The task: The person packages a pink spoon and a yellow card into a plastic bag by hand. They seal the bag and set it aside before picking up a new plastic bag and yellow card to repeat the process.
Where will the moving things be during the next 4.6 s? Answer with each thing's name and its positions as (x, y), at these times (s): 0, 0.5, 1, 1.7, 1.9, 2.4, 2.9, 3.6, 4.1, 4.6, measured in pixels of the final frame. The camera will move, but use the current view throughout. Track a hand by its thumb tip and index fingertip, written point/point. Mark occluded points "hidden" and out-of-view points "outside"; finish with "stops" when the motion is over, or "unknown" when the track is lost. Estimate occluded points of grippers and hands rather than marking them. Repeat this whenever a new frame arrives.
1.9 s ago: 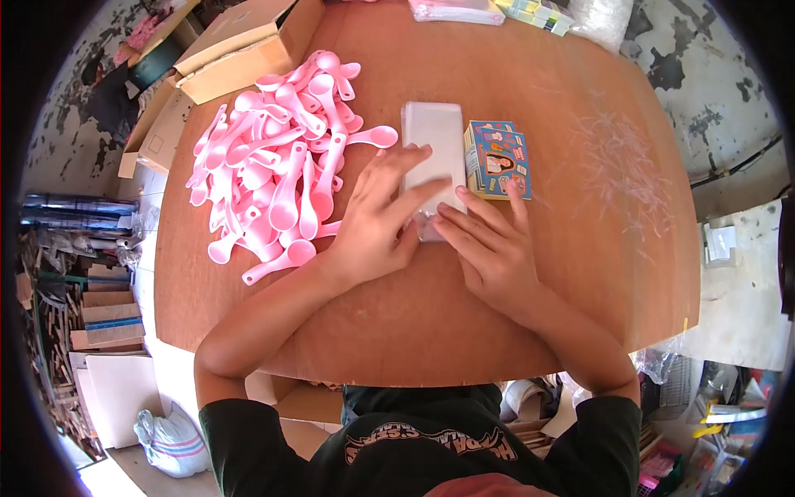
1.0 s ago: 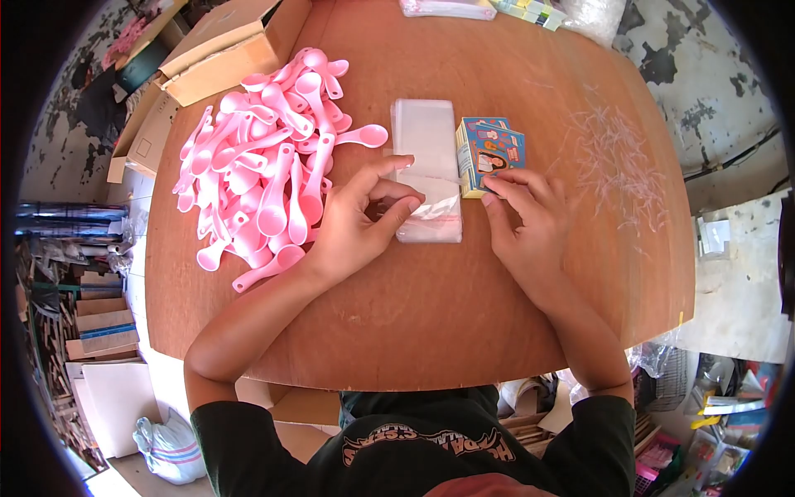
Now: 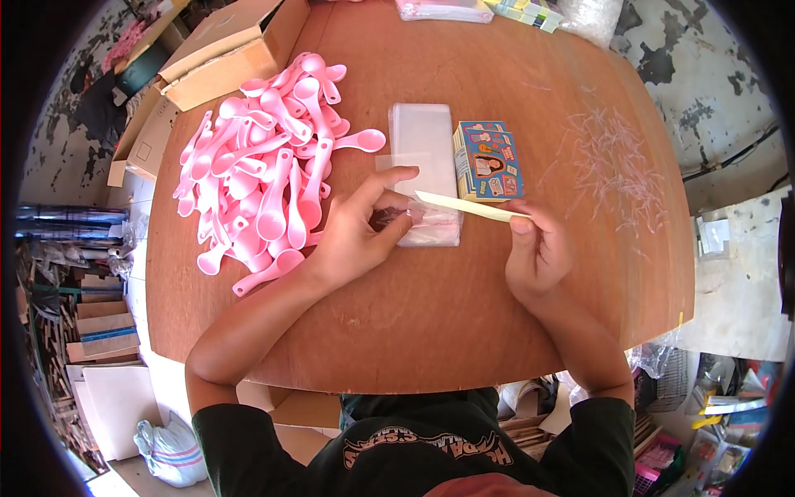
clear plastic bag: (425, 216) (429, 218) (436, 227) (429, 236) (429, 238) (432, 245) (429, 241) (436, 241) (442, 243) (443, 246)
yellow card with blue printed front: (471, 206) (457, 231) (475, 205) (458, 218) (458, 218) (457, 213) (452, 223) (443, 238) (445, 241) (444, 245)
blue printed card: hidden hidden hidden hidden hidden (535, 174) (541, 193) stops
left hand: (408, 217)/(408, 173) (412, 221)/(412, 172) (417, 227)/(419, 177) (415, 231)/(427, 186) (415, 231)/(427, 189) (417, 237)/(435, 207) (414, 233)/(421, 190) (417, 239)/(428, 208) (423, 242)/(435, 218) (423, 244)/(434, 231)
right hand: (513, 219)/(512, 205) (509, 227)/(506, 216) (523, 205)/(521, 192) (499, 210)/(497, 200) (500, 208)/(498, 198) (491, 201)/(487, 191) (497, 213)/(493, 202) (476, 234)/(474, 226) (470, 240)/(470, 232) (468, 241)/(468, 235)

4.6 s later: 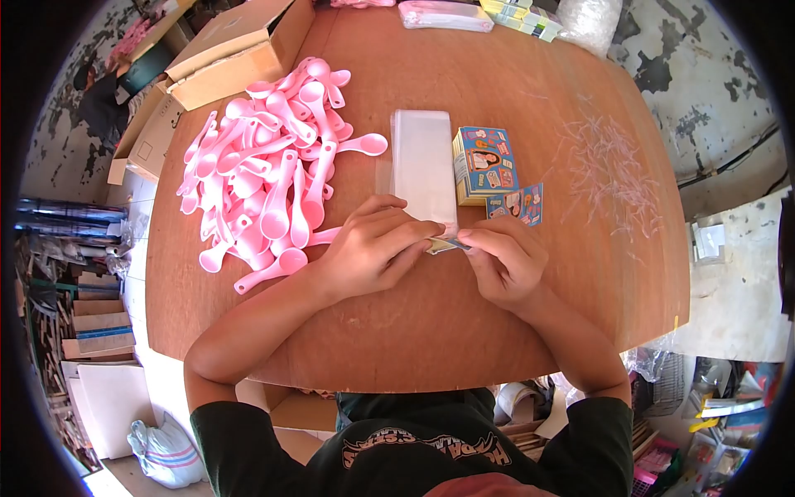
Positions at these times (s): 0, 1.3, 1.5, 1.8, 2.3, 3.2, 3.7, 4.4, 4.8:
clear plastic bag: (442, 246) (431, 279) (415, 273) (420, 272) (420, 280) (415, 289) (423, 316) (417, 358) (413, 358)
yellow card with blue printed front: (443, 245) (448, 234) (449, 225) (441, 247) (428, 268) (417, 296) (407, 335) (387, 360) (384, 361)
left hand: (423, 244)/(434, 231) (425, 241)/(434, 191) (437, 248)/(449, 239) (434, 253)/(446, 247) (435, 254)/(452, 234) (433, 265)/(451, 236) (430, 314)/(456, 292) (418, 366)/(448, 359) (415, 368)/(447, 360)
right hand: (467, 241)/(467, 235) (479, 217)/(484, 199) (483, 213)/(486, 197) (474, 224)/(470, 213) (457, 239)/(453, 229) (444, 256)/(444, 255) (462, 242)/(455, 229) (428, 272)/(402, 250) (369, 242)/(369, 217)

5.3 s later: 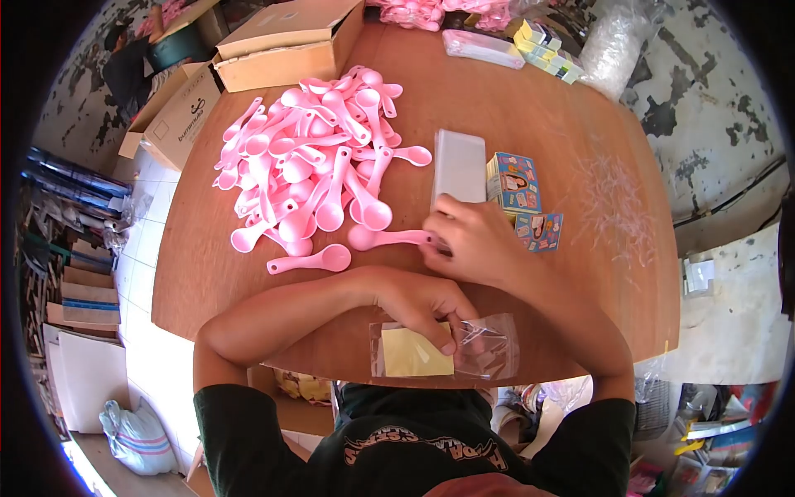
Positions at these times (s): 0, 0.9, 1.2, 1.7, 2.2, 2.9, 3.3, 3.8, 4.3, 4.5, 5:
clear plastic bag: (445, 349) (450, 268) (449, 270) (449, 278) (449, 280) stops
yellow card with blue printed front: (416, 352) (442, 276) (440, 278) (439, 285) stops
pink plastic spoon: (393, 237) (548, 222) (541, 230) (531, 228) (523, 234) (507, 248) stops
left hand: (451, 358)/(478, 353) (466, 247)/(477, 219) (467, 248)/(477, 223) (462, 261)/(482, 234) (463, 263)/(483, 238) (470, 269)/(483, 249) (466, 267)/(486, 238) (472, 270)/(489, 242) (475, 268)/(490, 240) (474, 267)/(494, 238) (474, 269)/(489, 245)
right hand: (429, 244)/(439, 236) (592, 210)/(579, 198) (587, 215)/(574, 203) (573, 212)/(562, 203) (561, 217)/(552, 208) (541, 222)/(532, 216) unknown

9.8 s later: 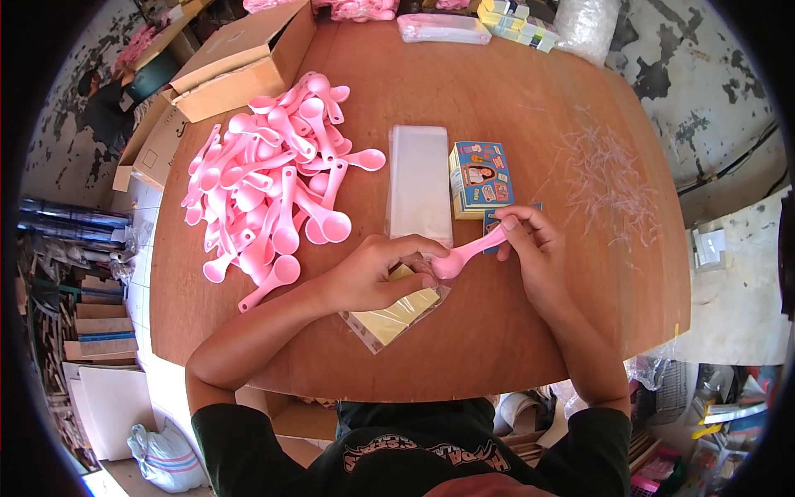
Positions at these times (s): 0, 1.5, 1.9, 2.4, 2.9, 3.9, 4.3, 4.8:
clear plastic bag: (400, 302) (403, 288) (408, 282) (411, 288) (407, 294) (406, 296) (408, 298) (410, 303)
yellow card with blue printed front: (394, 311) (397, 298) (399, 295) (399, 302) (395, 313) (391, 316) (390, 320) (390, 327)
pink plastic spoon: (472, 250) (489, 232) (487, 220) (467, 243) (455, 256) (440, 271) (437, 273) (436, 287)
left hand: (428, 282)/(446, 254) (423, 265)/(432, 215) (423, 267)/(434, 217) (422, 275)/(439, 226) (431, 284)/(444, 229) (433, 284)/(447, 231) (433, 284)/(449, 234) (436, 291)/(454, 260)
right hand: (506, 219)/(496, 214) (529, 209)/(513, 203) (533, 208)/(519, 202) (511, 220)/(500, 217) (488, 241)/(485, 233) (474, 254)/(466, 242) (469, 259)/(467, 252) (463, 267)/(464, 253)

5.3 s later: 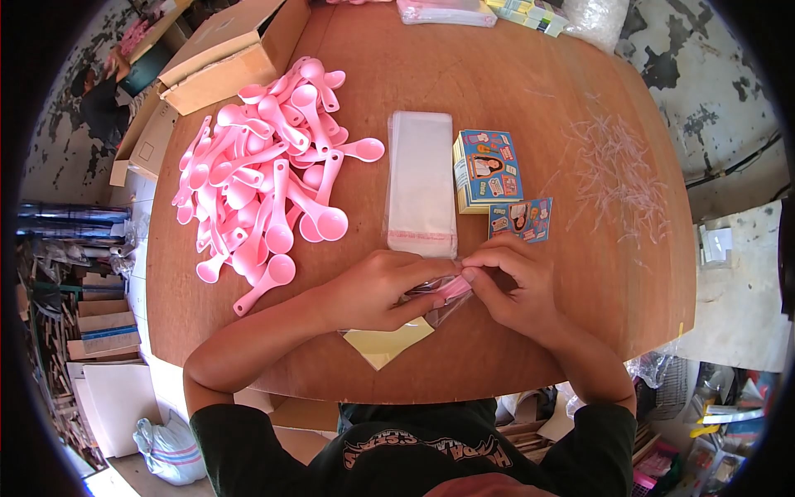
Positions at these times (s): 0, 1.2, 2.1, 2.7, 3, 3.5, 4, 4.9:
left hand: (437, 301)/(455, 272) (440, 300)/(453, 279) (438, 299)/(457, 270) (435, 299)/(456, 268) (437, 297)/(459, 266) (437, 296)/(458, 254) (435, 297)/(459, 260) (434, 293)/(457, 247)

